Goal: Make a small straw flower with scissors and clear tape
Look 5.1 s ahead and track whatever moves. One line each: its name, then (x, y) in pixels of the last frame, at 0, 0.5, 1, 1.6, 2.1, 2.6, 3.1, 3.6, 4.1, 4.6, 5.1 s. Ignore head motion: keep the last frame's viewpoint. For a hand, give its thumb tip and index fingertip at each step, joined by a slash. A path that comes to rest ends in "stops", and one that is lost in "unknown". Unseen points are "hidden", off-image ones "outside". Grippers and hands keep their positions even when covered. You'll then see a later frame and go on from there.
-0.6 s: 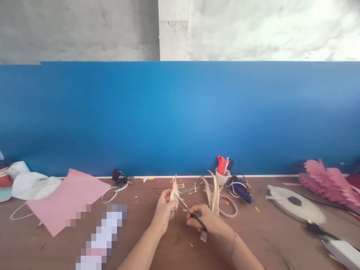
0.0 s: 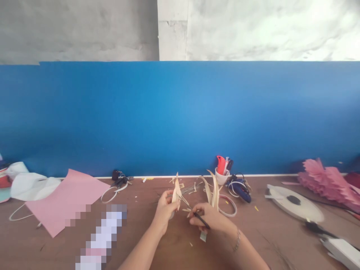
black-handled scissors: (194, 213) (213, 213) (209, 210) (208, 210) stops
small fan-shaped piece of straw husk: (177, 192) (185, 199) (185, 196) (168, 190) (163, 193) stops
left hand: (180, 201)/(175, 193) (184, 210)/(181, 201) (181, 204)/(182, 208) (164, 199)/(165, 192) (176, 212)/(187, 207) (189, 214)/(191, 202) (190, 212)/(189, 202) (176, 199)/(178, 200) (180, 194)/(182, 198) (182, 196)/(184, 199) (184, 212)/(191, 213)
right hand: (191, 222)/(192, 219) (208, 222)/(212, 223) (207, 216)/(208, 210) (212, 217)/(210, 215) (212, 216)/(209, 212) (208, 216)/(206, 210) (212, 216)/(208, 210) stops

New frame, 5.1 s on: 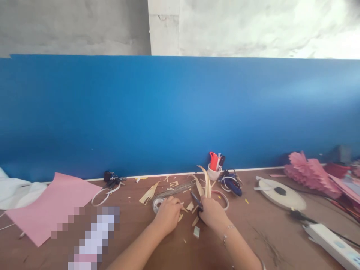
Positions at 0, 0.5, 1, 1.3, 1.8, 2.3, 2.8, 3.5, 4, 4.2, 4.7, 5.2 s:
black-handled scissors: (199, 205) (197, 205) (196, 210) (185, 219) (182, 222) (183, 224) (183, 227) stops
left hand: (178, 210)/(185, 210) (176, 217)/(183, 207) (180, 220)/(184, 211) (176, 218)/(182, 213) (167, 212)/(177, 210) (163, 208)/(173, 204) (162, 193)/(164, 197) (172, 181)/(174, 182) (171, 181)/(171, 181) (174, 181)/(174, 182) (174, 178)/(175, 179) (184, 183)/(187, 183)
right hand: (206, 212)/(201, 206) (201, 209)/(198, 207) (200, 215)/(198, 213) (190, 223)/(187, 220) (186, 231)/(184, 225) (185, 240)/(184, 231) (186, 224)/(186, 222) (187, 221)/(188, 220) (188, 218)/(190, 217) (188, 216)/(191, 217) (205, 208)/(203, 206) (214, 203)/(210, 202)

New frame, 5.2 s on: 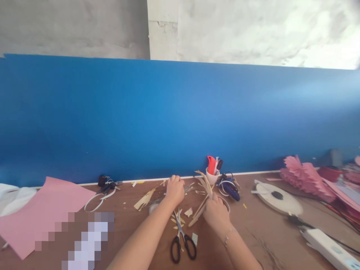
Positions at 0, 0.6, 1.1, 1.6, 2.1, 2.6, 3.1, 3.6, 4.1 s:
left hand: (182, 187)/(184, 187) (192, 189)/(194, 191) (174, 185)/(176, 188) (171, 185)/(171, 188) (187, 185)/(187, 188) (188, 183)/(190, 187) (183, 203)/(184, 208) (174, 207)/(176, 215) (174, 207)/(177, 207)
right hand: (212, 207)/(208, 206) (206, 209)/(205, 209) (204, 208)/(202, 206) (206, 208)/(202, 200) (204, 208)/(201, 204) (204, 205)/(200, 199) (187, 196)/(187, 201) (176, 204)/(180, 211) (179, 202)/(179, 207)

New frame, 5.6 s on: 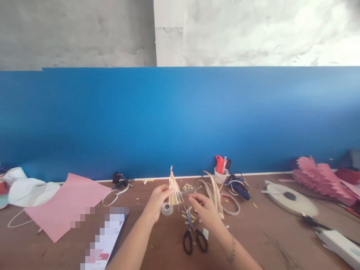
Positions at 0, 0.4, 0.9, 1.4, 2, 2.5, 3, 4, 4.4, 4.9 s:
small fan-shaped piece of straw husk: (174, 189) (182, 197) (178, 203) (154, 190) (154, 197) stops
thin straw strip: hidden hidden (188, 197) (191, 197) (184, 196) (187, 198) (190, 198) (192, 199) (191, 205) (191, 203)
left hand: (175, 190)/(173, 193) (188, 199)/(187, 200) (184, 201)/(181, 204) (158, 193)/(156, 188) (185, 192)/(186, 199) (185, 193)/(186, 198) (192, 203)/(193, 206) (193, 205)/(193, 210) (195, 208)/(192, 213) (195, 203)/(199, 213)
right hand: (189, 198)/(186, 201) (188, 202)/(189, 208) (194, 202)/(191, 206) (194, 198)/(193, 203) (187, 203)/(190, 209) (192, 200)/(193, 205) (196, 194)/(194, 197) (201, 190)/(202, 201) (190, 201)/(194, 208) (191, 198)/(197, 208)

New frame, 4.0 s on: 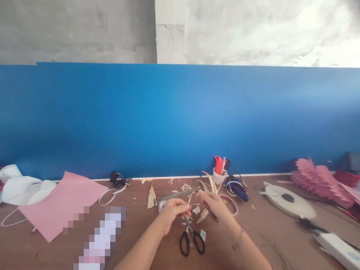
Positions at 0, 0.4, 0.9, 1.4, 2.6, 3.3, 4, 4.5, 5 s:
left hand: (191, 206)/(191, 211) (193, 209)/(190, 214) (193, 204)/(196, 214) (192, 207)/(190, 213) (187, 199)/(186, 202) (186, 206)/(184, 208) (186, 202)/(189, 205) (184, 202)/(188, 205) (184, 203)/(187, 203)
right hand: (199, 190)/(200, 201) (188, 202)/(192, 209) (189, 199)/(195, 208) (186, 203)/(189, 207) (188, 202)/(186, 202) (188, 205)/(184, 207) (189, 202)/(191, 205) (188, 203)/(190, 205) (191, 202)/(190, 205)

